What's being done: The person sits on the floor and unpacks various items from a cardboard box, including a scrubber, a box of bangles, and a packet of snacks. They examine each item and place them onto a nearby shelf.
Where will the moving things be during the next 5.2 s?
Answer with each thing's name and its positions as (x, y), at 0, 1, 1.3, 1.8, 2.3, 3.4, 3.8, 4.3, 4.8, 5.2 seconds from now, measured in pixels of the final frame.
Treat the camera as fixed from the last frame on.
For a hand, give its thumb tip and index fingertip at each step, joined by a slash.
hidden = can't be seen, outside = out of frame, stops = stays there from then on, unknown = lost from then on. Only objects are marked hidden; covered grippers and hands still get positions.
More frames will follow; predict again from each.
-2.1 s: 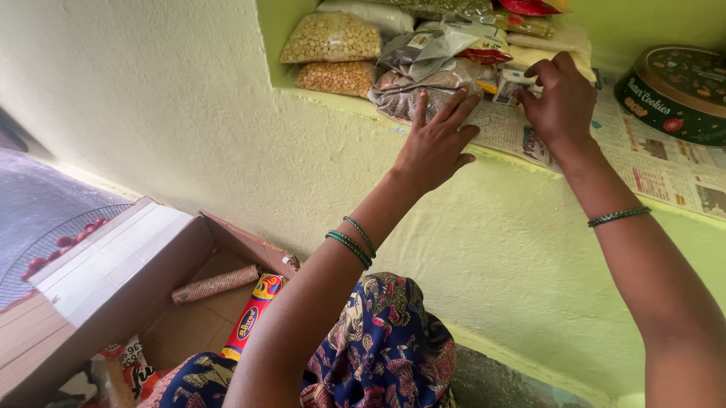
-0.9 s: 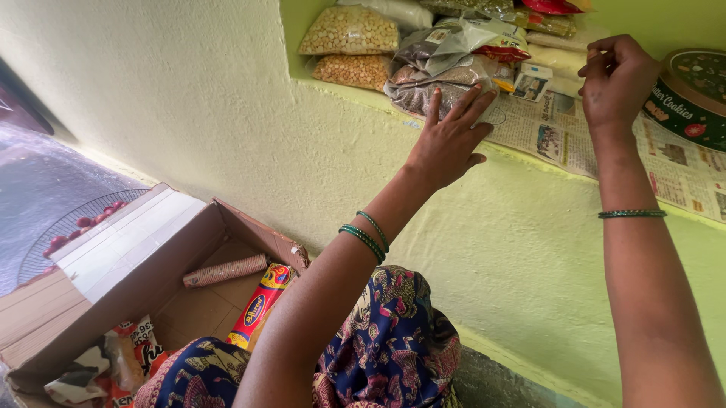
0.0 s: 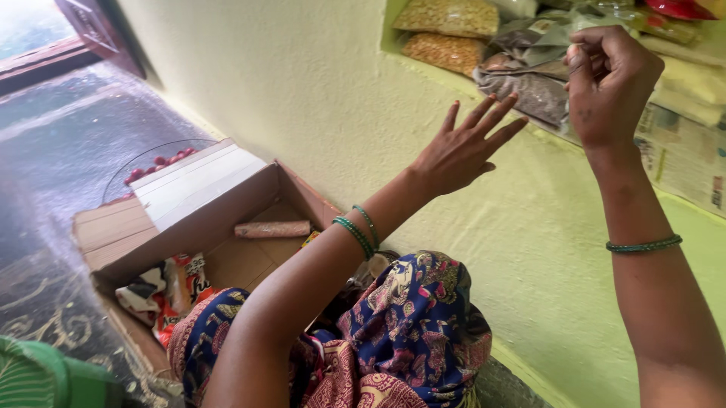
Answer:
pack of green and yellow plastic spoons: hidden (314, 280) (314, 280) (314, 280) (314, 280) (314, 280) (315, 266) (303, 267) (262, 230) (253, 210)
red and yellow bangle box lid: (311, 238) (311, 238) (311, 238) (311, 238) (311, 238) (311, 238) (311, 238) (278, 253) (208, 241) (211, 229)
left hand: (493, 169)/(525, 116) (311, 175)/(307, 127) (272, 192)/(262, 150) (233, 227)/(217, 189) (222, 255)/(209, 220) (234, 288)/(245, 263) (243, 285)/(247, 266) (241, 286)/(246, 264) (237, 284)/(237, 256) (244, 267)/(223, 234)
right hand: (580, 49)/(573, 47) (353, 117)/(352, 113) (309, 149)/(306, 143) (247, 201)/(242, 195) (217, 228)/(215, 224) (288, 278)/(288, 279) (301, 290)/(298, 286) (295, 267)/(286, 265) (278, 231)/(269, 225) (264, 204)/(256, 200)

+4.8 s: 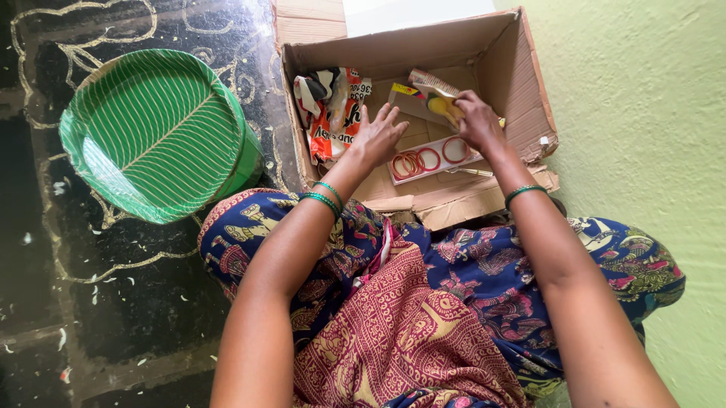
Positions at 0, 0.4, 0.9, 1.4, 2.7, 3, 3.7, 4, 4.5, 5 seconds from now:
pack of green and yellow plastic spoons: (440, 105) (452, 78) (464, 69) (491, 44) (516, 31) (506, 38) (515, 51) stops
left hand: (390, 151)/(405, 121) (408, 139)/(409, 90) (449, 79)/(437, 60) (486, 40)/(471, 27) (510, 4)/(504, 0) outside (519, 17)/(504, 8) (513, 16)/(503, 10) (525, 32)/(506, 21) (521, 33)/(505, 17)
right hand: (461, 119)/(456, 106) (476, 80)/(471, 69) (512, 50)/(504, 32) (530, 54)/(528, 33) (538, 22)/(544, 7) (526, 40)/(530, 28) (536, 30)/(541, 22) (532, 33)/(537, 23) (545, 22)/(553, 11) (550, 23)/(554, 18)

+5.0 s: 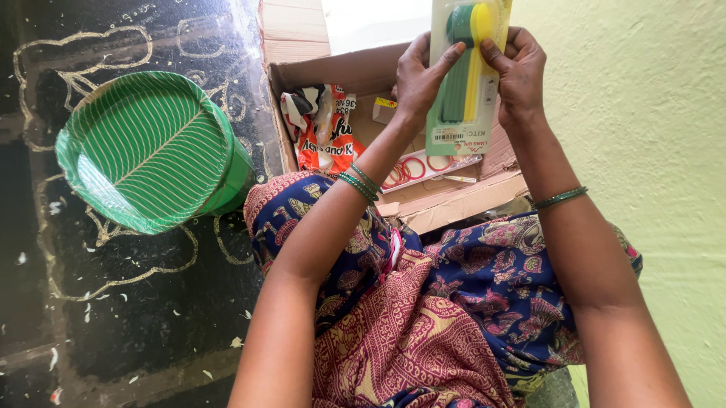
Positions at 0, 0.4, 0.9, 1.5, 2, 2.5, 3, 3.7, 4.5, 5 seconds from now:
pack of green and yellow plastic spoons: (465, 68) (465, 63) (463, 79) (464, 82) (469, 88) (472, 93) (485, 97) (480, 89) (440, 40) (452, 30)
left hand: (461, 48)/(449, 35) (459, 43)/(449, 32) (453, 37)/(449, 34) (453, 41)/(450, 37) (448, 34)/(441, 5) (452, 37)/(457, 25) (459, 43)/(465, 33) (445, 35)/(427, 18) (405, 12)/(393, 12) (413, 8)/(399, 11)
right hand: (485, 39)/(489, 34) (486, 33)/(484, 31) (488, 43)/(485, 41) (488, 48)/(486, 46) (499, 44)/(483, 47) (495, 43)/(478, 45) (507, 38)/(485, 53) (512, 35)/(496, 45) (516, 45)/(490, 59) (506, 75)/(513, 61)

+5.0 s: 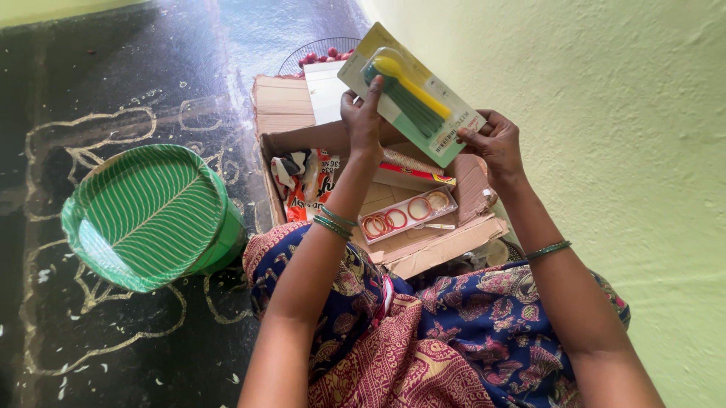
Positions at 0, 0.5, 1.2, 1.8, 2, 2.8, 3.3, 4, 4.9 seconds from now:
pack of green and yellow plastic spoons: (411, 95) (455, 94) (497, 99) (510, 103) (524, 104) outside outside outside outside
left hand: (377, 80)/(366, 82) (403, 73)/(397, 73) (444, 88)/(444, 85) (461, 108)/(455, 60) (465, 105)/(464, 62) (505, 107)/(516, 62) (665, 152)/(701, 117) outside outside
right hand: (460, 129)/(465, 117) (505, 126)/(515, 106) (567, 113)/(586, 95) (502, 133)/(502, 100) (515, 133)/(505, 109) (669, 146)/(645, 117) outside outside outside

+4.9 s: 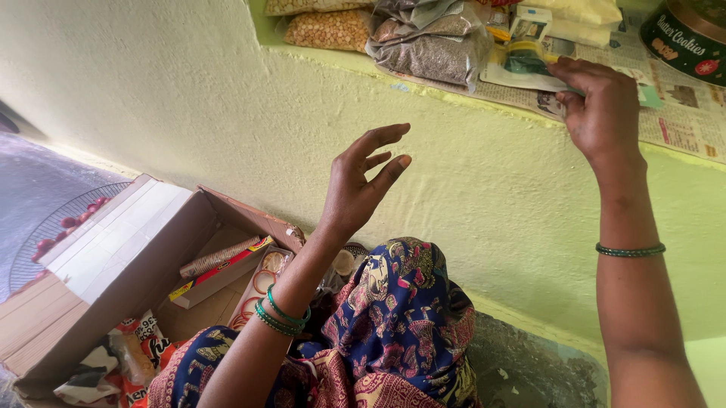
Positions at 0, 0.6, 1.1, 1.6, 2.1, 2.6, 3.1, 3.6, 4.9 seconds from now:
pack of green and yellow plastic spoons: (558, 70) (534, 78) (534, 78) (534, 78) hidden hidden hidden hidden hidden
left hand: (408, 160)/(407, 128) (405, 159)/(403, 129) (375, 163)/(357, 114) (326, 181)/(299, 135) (265, 201)/(234, 164) (233, 221)/(201, 188) (200, 234)/(165, 208) (195, 253)/(171, 234) (194, 305)/(175, 275)
right hand: (562, 96)/(552, 72) (542, 88)/(548, 55) (459, 90)/(466, 64) (363, 125)/(370, 99) (290, 166)/(288, 142) (243, 201)/(240, 178) (201, 224)/(192, 205) (189, 240)/(182, 227) (244, 268)/(246, 257)

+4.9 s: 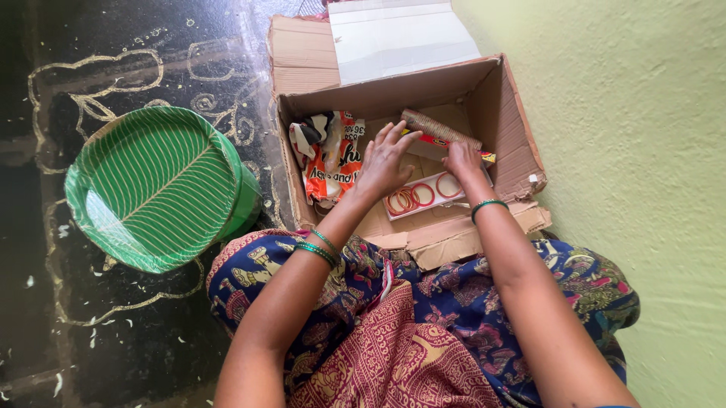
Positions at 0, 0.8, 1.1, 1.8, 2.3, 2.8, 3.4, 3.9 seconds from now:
red and yellow bangle box lid: (438, 147) (431, 140) (432, 147) (430, 180) (432, 181) (435, 182) (432, 151) (438, 88)
white box tray of bangles: (431, 193) (431, 193) (431, 193) (431, 193) (437, 199) (442, 196) (453, 163) (472, 94)
left hand: (409, 170)/(419, 131) (413, 158)/(425, 125) (414, 157)/(425, 125) (421, 158)/(424, 124) (424, 164)/(430, 131) (418, 167)/(426, 136) (421, 132)/(422, 99) (405, 94)/(390, 66)
right hand: (443, 161)/(452, 154) (410, 156)/(415, 136) (424, 158)/(420, 134) (434, 185)/(437, 183) (422, 178)/(419, 184) (422, 174)/(424, 183) (428, 144)/(420, 148) (449, 90)/(446, 89)

